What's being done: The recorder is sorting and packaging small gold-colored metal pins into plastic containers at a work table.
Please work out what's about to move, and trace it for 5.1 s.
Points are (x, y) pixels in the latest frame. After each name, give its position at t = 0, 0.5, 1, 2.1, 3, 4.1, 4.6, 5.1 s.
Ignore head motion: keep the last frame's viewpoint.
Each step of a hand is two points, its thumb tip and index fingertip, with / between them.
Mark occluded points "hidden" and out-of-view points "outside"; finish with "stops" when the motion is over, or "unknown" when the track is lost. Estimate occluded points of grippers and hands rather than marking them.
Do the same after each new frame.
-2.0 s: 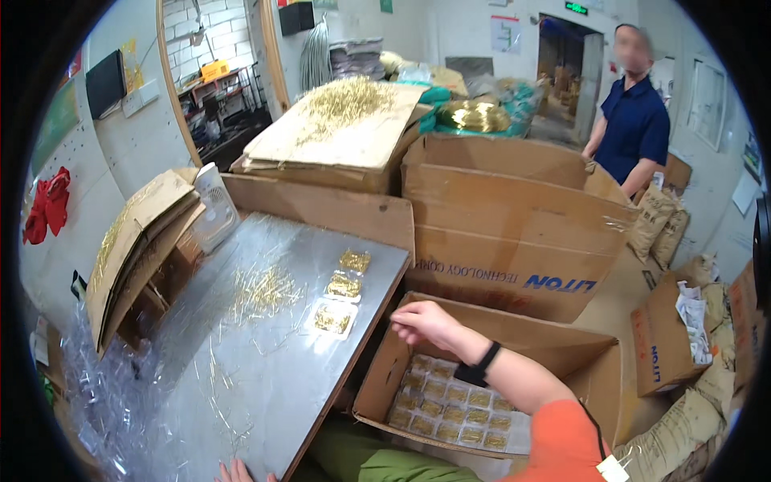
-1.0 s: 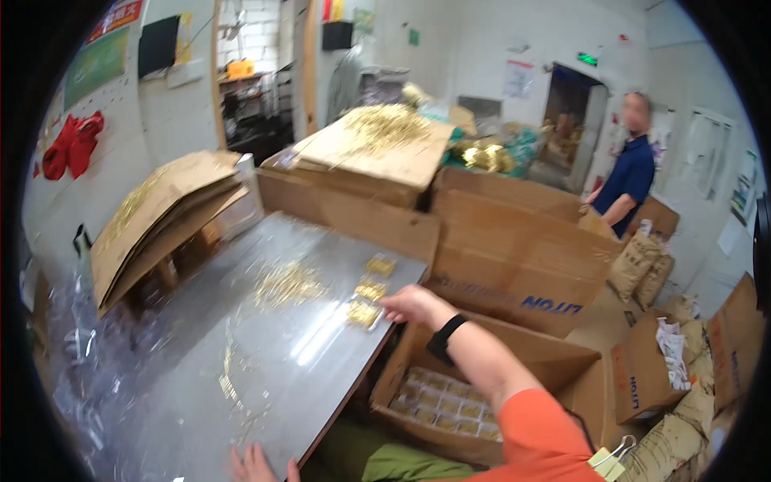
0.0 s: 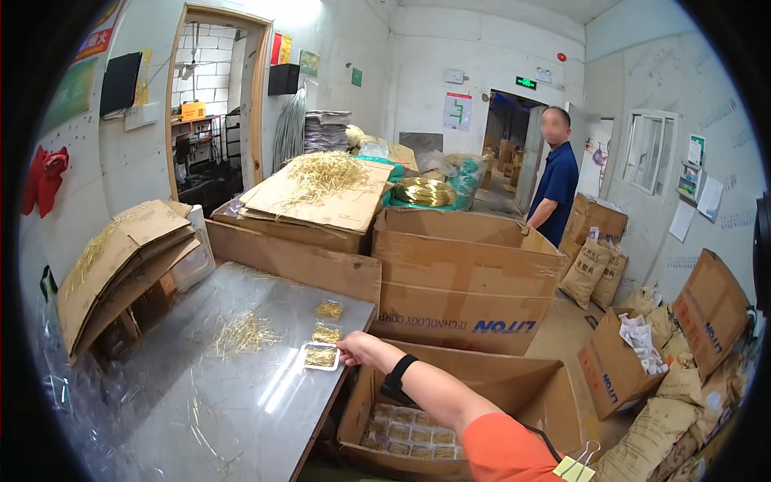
clear plastic tray filled with gold pins: (320, 357) (329, 362) (328, 365) (467, 437) outside hidden hidden hidden
clear plastic tray filled with gold pins: (325, 334) (336, 340) (333, 341) (468, 419) (494, 467) hidden hidden hidden
right hand: (332, 342)/(331, 350) (345, 346)/(344, 355) (351, 348)/(351, 355) (479, 432)/(482, 435) (504, 476)/(505, 479) (373, 352)/(364, 339) (195, 409)/(180, 391) (153, 373)/(147, 360)

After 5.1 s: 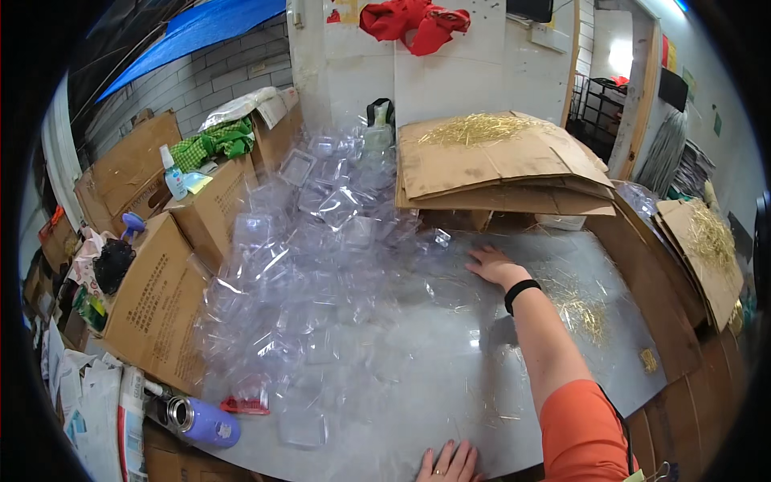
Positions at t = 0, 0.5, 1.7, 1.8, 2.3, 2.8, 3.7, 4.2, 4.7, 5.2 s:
bunch of loose gold pins: (496, 380) (496, 380) (476, 418) (475, 423) (471, 424) (478, 425) (471, 441) (480, 452) (478, 448) (473, 450)
left hand: (474, 473)/(470, 449) (476, 474)/(471, 447) (468, 456)/(452, 430) (473, 458)/(455, 429) (465, 457)/(449, 423) (465, 461)/(470, 445) (459, 457)/(455, 425) (460, 460)/(466, 436) (461, 455)/(461, 431) (463, 455)/(455, 425)
right hand: (468, 268)/(467, 250) (480, 341)/(473, 316) (495, 431)/(492, 423) (509, 421)/(497, 413) (481, 447)/(483, 430) (478, 458)/(487, 428) (472, 436)/(467, 429) (476, 451)/(479, 432) (488, 391)/(507, 373) (471, 424)/(460, 413)

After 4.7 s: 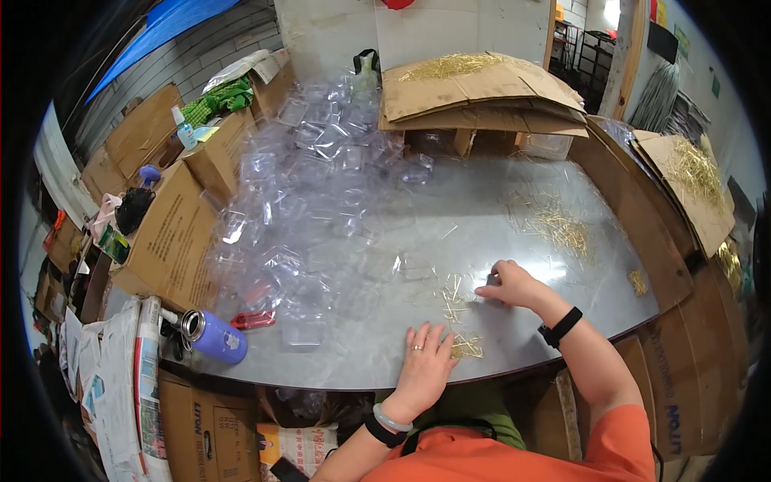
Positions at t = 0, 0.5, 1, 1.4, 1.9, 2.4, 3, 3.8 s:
left hand: (452, 361)/(449, 334) (453, 360)/(442, 326) (455, 362)/(440, 323) (451, 359)/(432, 317) (449, 359)/(437, 323) (452, 357)/(445, 325) (455, 357)/(446, 323) (457, 356)/(453, 324)
right hand: (473, 296)/(493, 283) (459, 328)/(448, 317) (456, 308)/(450, 303) (447, 322)/(440, 316) (469, 357)/(457, 316) (472, 350)/(465, 320) (469, 336)/(458, 322) (475, 339)/(478, 324)

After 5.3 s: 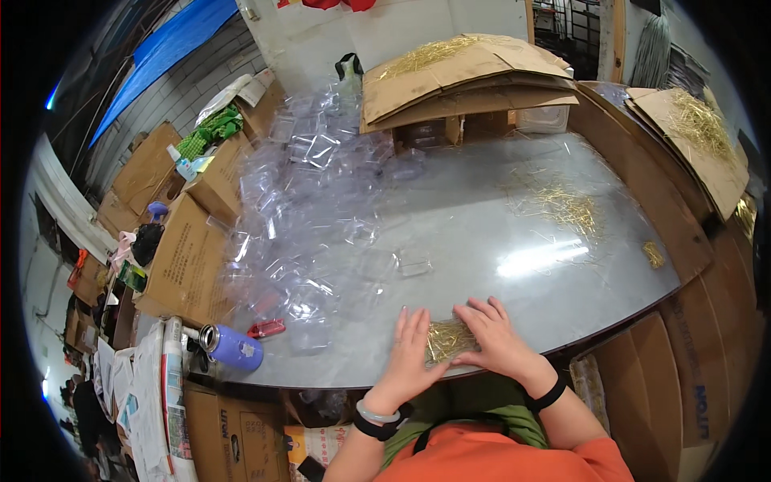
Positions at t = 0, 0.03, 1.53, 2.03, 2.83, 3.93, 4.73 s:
bunch of loose gold pins: (446, 341) (444, 340) (439, 340) (441, 343) (462, 339) (452, 338) (435, 349)
left hand: (446, 361)/(427, 312) (441, 362)/(423, 313) (440, 360)/(426, 329) (442, 364)/(425, 323) (459, 356)/(455, 317) (455, 355)/(442, 315) (436, 368)/(429, 322)
right hand: (456, 357)/(457, 313) (456, 358)/(455, 316) (460, 353)/(449, 324) (464, 349)/(451, 326) (472, 342)/(481, 310) (448, 355)/(457, 316) (448, 366)/(445, 343)

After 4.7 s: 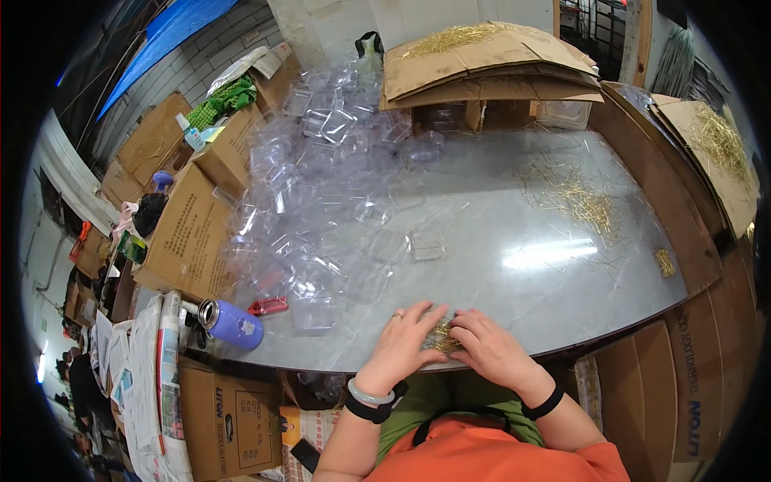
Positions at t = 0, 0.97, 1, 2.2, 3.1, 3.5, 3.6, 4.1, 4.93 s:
bunch of loose gold pins: (443, 337) (444, 339) (443, 339) (449, 335) (470, 330) (468, 326) (468, 324) (466, 318) (462, 322)
left hand: (442, 358)/(439, 310) (436, 357)/(429, 312) (436, 358)/(429, 312) (445, 352)/(441, 320) (458, 349)/(458, 313) (453, 348)/(451, 303) (452, 348)/(452, 305) (358, 286)/(346, 251) (377, 345)/(400, 337)
right hand: (455, 356)/(454, 333) (449, 356)/(451, 320) (448, 357)/(451, 319) (455, 352)/(456, 315) (465, 361)/(476, 298) (457, 357)/(454, 322) (460, 354)/(454, 325) (484, 332)/(473, 312) (485, 336)/(473, 317)

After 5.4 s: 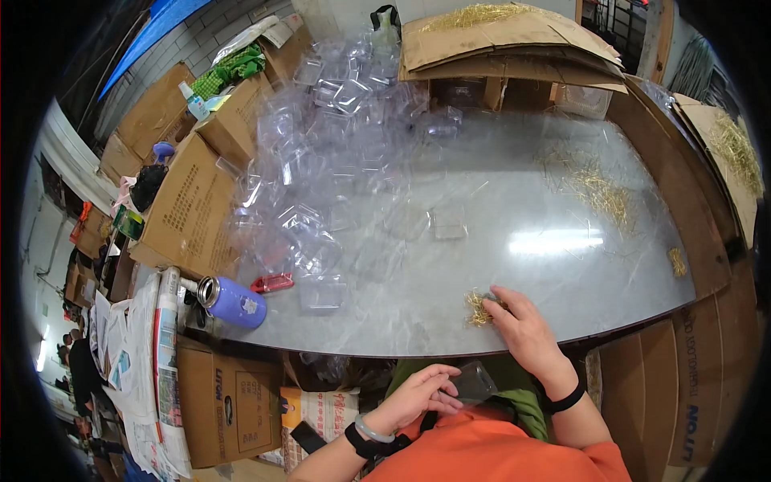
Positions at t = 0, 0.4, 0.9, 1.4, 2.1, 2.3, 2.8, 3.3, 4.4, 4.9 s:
bunch of loose gold pins: (478, 310) (459, 368) (452, 349) (457, 321) (471, 317) (475, 317) (469, 322) stops
clear plastic tray: (472, 382) (462, 375) (452, 346) (459, 319) (474, 315) (477, 316) (472, 319) stops
left hand: (443, 374)/(456, 374) (441, 362)/(460, 364) (435, 316)/(452, 321) (463, 339)/(429, 288) (466, 340)/(447, 294) (473, 335)/(463, 295) (469, 335)/(457, 300) (468, 337)/(458, 302) stops
right hand: (500, 322)/(489, 303) (491, 368)/(468, 356) (478, 353)/(462, 338) (479, 323)/(463, 308) (505, 315)/(500, 290) (500, 311)/(495, 296) (496, 311)/(492, 294) (501, 320)/(503, 313) (495, 306)/(494, 307) (496, 323)/(499, 317)

